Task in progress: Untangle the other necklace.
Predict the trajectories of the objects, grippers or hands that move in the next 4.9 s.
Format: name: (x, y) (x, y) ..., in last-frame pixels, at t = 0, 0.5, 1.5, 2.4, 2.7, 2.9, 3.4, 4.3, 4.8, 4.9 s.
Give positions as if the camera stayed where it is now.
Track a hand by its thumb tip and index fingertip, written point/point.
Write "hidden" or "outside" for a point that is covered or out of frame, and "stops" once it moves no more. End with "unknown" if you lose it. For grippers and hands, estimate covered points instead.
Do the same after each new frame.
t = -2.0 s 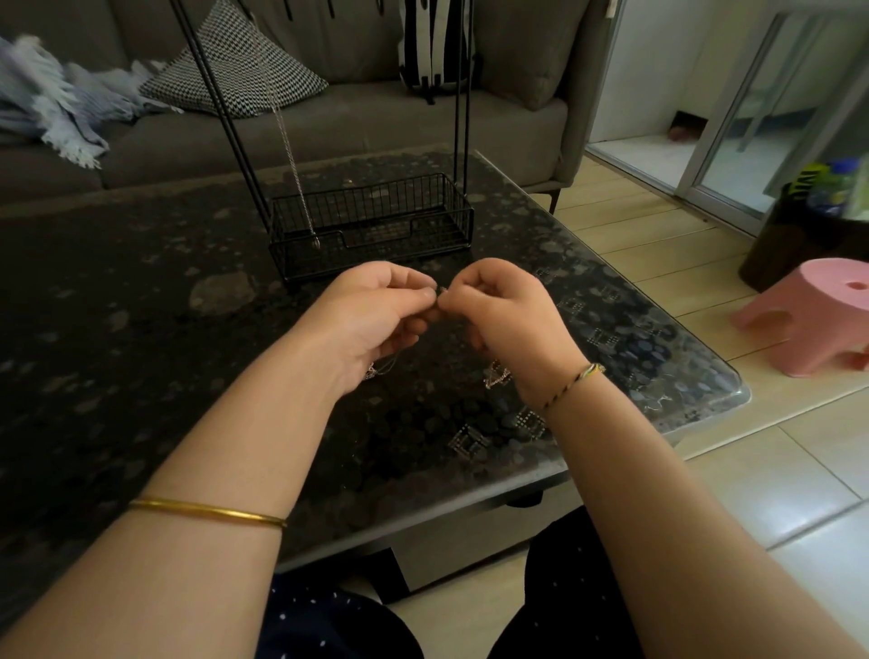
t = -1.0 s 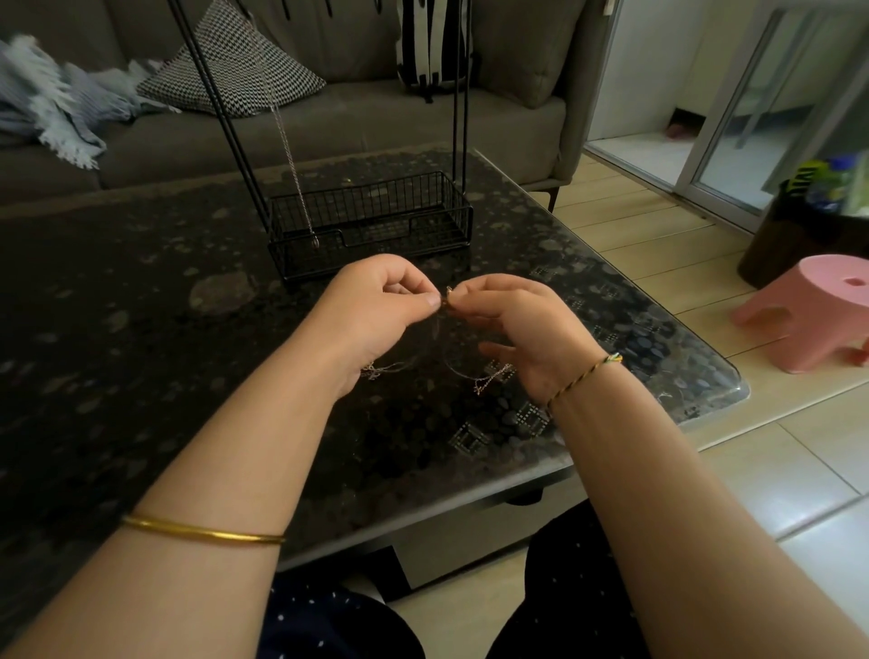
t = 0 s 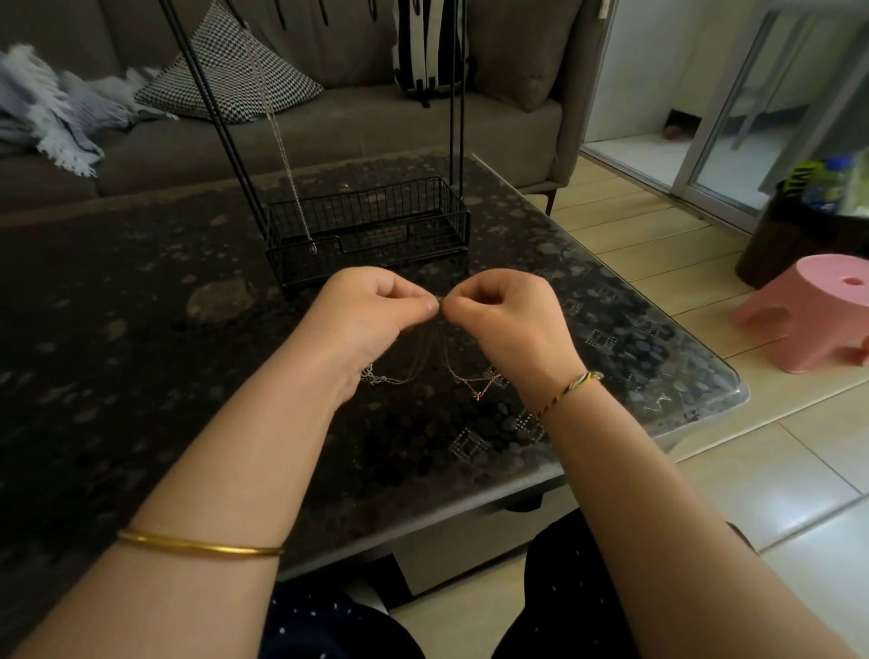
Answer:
tangled silver and rose-gold necklace chains: (440, 333) (446, 337) (448, 349) (426, 346) (423, 343) (426, 339) (426, 339) (434, 338) stops
left hand: (437, 300)/(439, 300) (438, 297)/(445, 302) (435, 299)/(443, 294) (419, 320)/(419, 317) (383, 327)/(392, 332) (361, 327)/(365, 361) (361, 357)/(350, 360) (435, 291)/(448, 290) (448, 288)/(458, 279) (444, 288)/(451, 283)
right hand: (443, 300)/(439, 308) (452, 300)/(450, 305) (460, 296)/(458, 300) (494, 279)/(487, 286) (498, 280)/(494, 284) (512, 279)/(510, 281) (475, 293)/(465, 295) (454, 300)/(447, 297) (457, 292)/(453, 288) (455, 294)/(450, 287)

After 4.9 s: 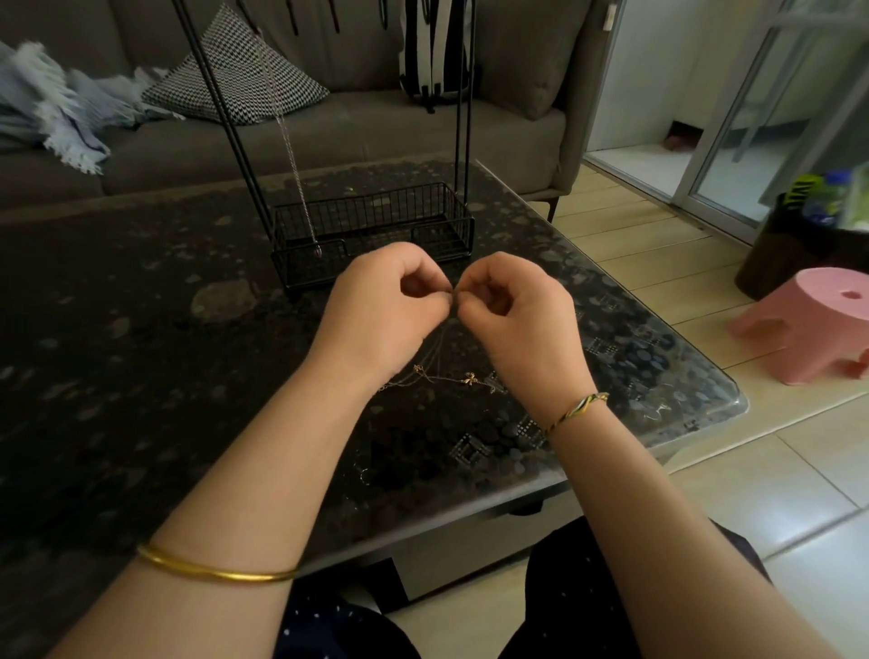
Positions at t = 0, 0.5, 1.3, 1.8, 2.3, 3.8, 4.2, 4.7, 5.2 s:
tangled silver and rose-gold necklace chains: (441, 340) (443, 341) (440, 339) (443, 347) (442, 349) (427, 346) (422, 346) (422, 351) (439, 348)
left hand: (449, 294)/(456, 289) (446, 291)/(457, 290) (448, 291)/(456, 286) (454, 305)/(461, 300) (456, 296)/(456, 295) (415, 279)/(425, 280) (409, 289)/(419, 285) (414, 280)/(429, 289) (429, 292)/(450, 309)
right hand: (460, 300)/(454, 293) (458, 291)/(453, 292) (470, 292)/(476, 294) (461, 293)/(467, 292) (461, 298)/(462, 298) (426, 309)/(420, 310) (425, 306)/(424, 303) (434, 325)/(430, 332) (451, 305)/(454, 306)

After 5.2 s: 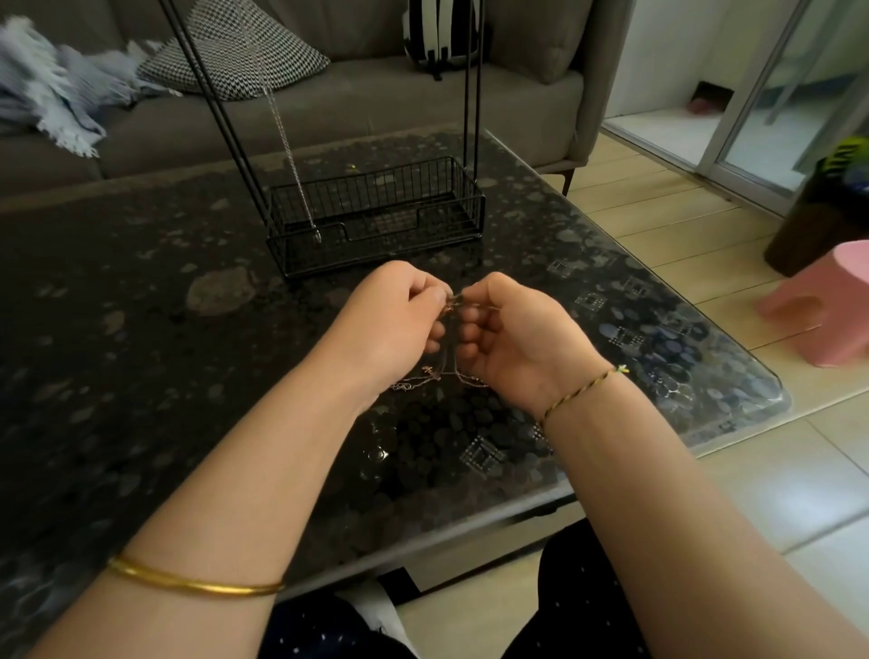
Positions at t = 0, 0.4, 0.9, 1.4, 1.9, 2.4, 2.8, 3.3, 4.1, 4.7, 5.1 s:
left hand: (436, 282)/(459, 301) (406, 278)/(435, 298) (398, 286)/(414, 263) (380, 295)/(390, 267) (449, 310)/(460, 309) (418, 291)/(426, 286) (439, 313)/(446, 299) (427, 303)/(436, 281) (430, 274)/(434, 281) (420, 289)/(422, 301) (420, 299)/(412, 314)
right hand: (460, 295)/(463, 298) (454, 302)/(459, 307) (450, 314)/(450, 311) (477, 276)/(486, 268) (455, 280)/(451, 269) (439, 307)/(423, 303) (466, 310)/(456, 307) (444, 306)/(451, 307) (441, 291)/(433, 296) (441, 286)/(434, 303) (451, 282)/(444, 297)

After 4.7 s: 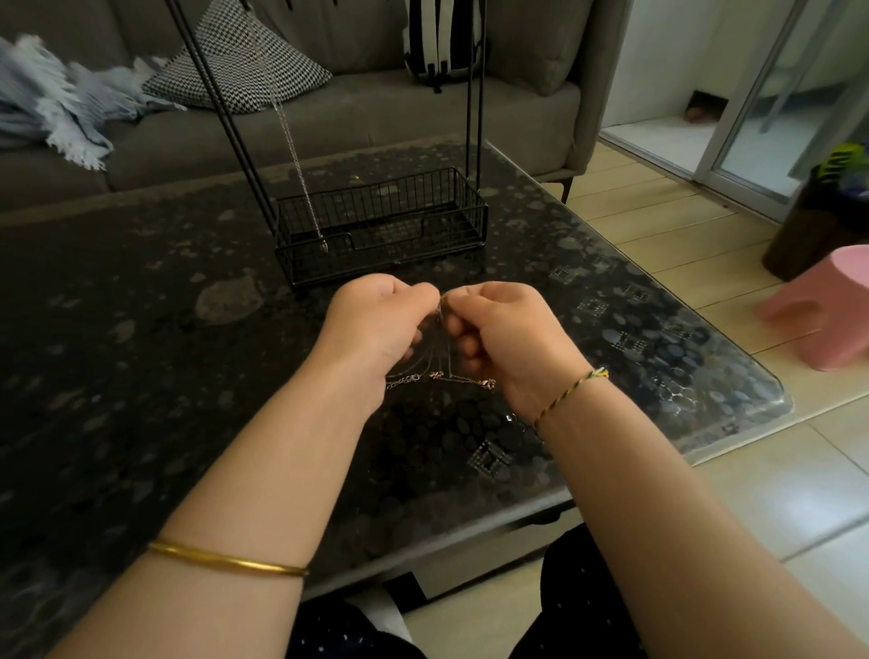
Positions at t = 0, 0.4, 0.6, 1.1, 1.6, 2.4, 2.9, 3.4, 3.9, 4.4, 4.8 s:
tangled silver and rose-gold necklace chains: (439, 344) (440, 345) (430, 341) (431, 337) (444, 340) (463, 336) (439, 353) (433, 354) (431, 353) (440, 353) (438, 349)
left hand: (428, 297)/(430, 309) (428, 307)/(420, 322) (406, 299)/(414, 301) (410, 300)/(419, 305) (424, 315)/(442, 309) (445, 322)/(467, 307) (423, 310)/(439, 311) (422, 304)/(438, 307) (426, 305)/(439, 318) (437, 314)/(443, 317) (422, 320)/(451, 302)
right hand: (448, 294)/(442, 310) (457, 291)/(451, 305) (457, 307)/(455, 299) (452, 293)/(449, 298) (460, 289)/(465, 291) (475, 283)/(479, 281) (484, 309)/(460, 309) (433, 306)/(437, 315) (456, 291)/(457, 304) (463, 290)/(457, 294) (460, 296)/(445, 299)

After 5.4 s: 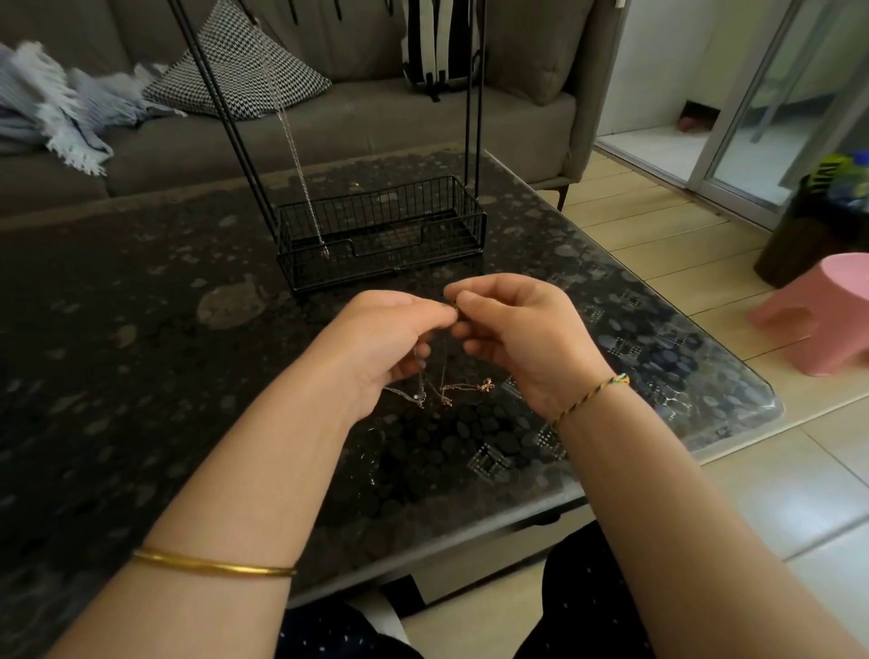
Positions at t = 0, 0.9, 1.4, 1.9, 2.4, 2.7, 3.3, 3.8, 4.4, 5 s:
left hand: (454, 312)/(461, 317) (432, 295)/(443, 309) (440, 298)/(454, 297) (447, 290)/(455, 296) (447, 291)/(446, 298) (447, 293)/(449, 305) (439, 293)/(452, 283) (456, 293)/(462, 300) (450, 291)/(462, 300) (418, 286)/(434, 298)
right hand: (458, 299)/(443, 296) (451, 310)/(445, 319) (454, 303)/(449, 312) (453, 304)/(445, 314) (455, 300)/(447, 313) (457, 296)/(455, 306) (461, 292)/(460, 308) (460, 297)/(460, 313) (461, 298)/(458, 314) (477, 290)/(473, 311)

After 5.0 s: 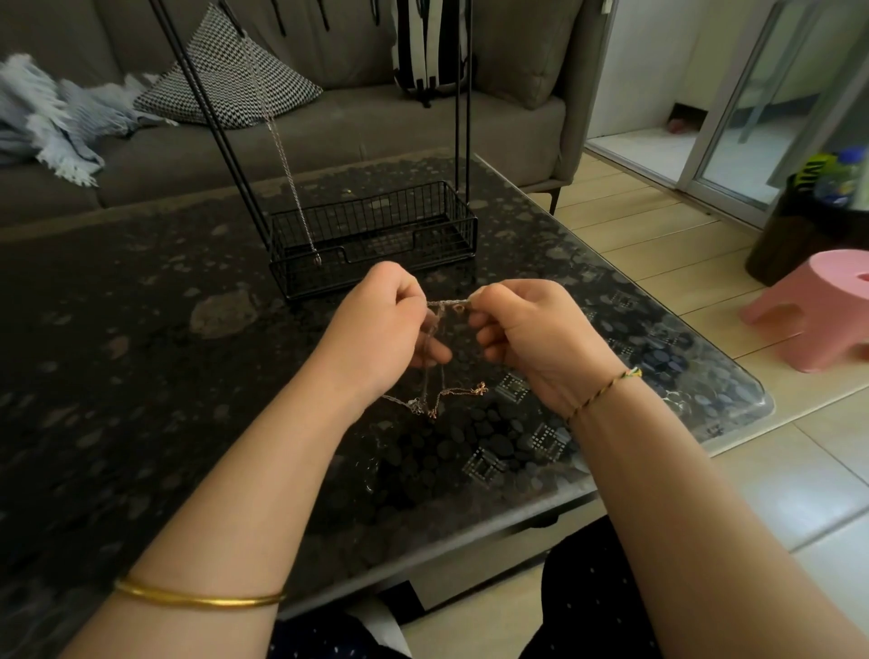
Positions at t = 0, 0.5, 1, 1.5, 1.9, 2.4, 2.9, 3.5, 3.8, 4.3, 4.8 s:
tangled silver and rose-gold necklace chains: (439, 356) (445, 362) (429, 355) (428, 356) (438, 359) (437, 361) (435, 360) (428, 357) (426, 356) (434, 354) (456, 360)
left hand: (410, 292)/(425, 304) (423, 302)/(435, 313) (406, 282)/(420, 285) (414, 281)/(429, 285) (450, 314)/(462, 305) (448, 325)/(456, 322) (440, 302)/(445, 306) (410, 284)/(419, 284) (409, 286)/(418, 287) (433, 300)/(436, 307) (439, 355)/(443, 347)
right hand: (468, 295)/(465, 316) (468, 292)/(458, 301) (442, 303)/(429, 313) (435, 306)/(438, 315) (458, 287)/(455, 296) (462, 284)/(460, 294) (451, 294)/(448, 301) (438, 312)/(442, 319) (442, 311)/(445, 319) (469, 290)/(471, 297) (530, 265)/(530, 268)

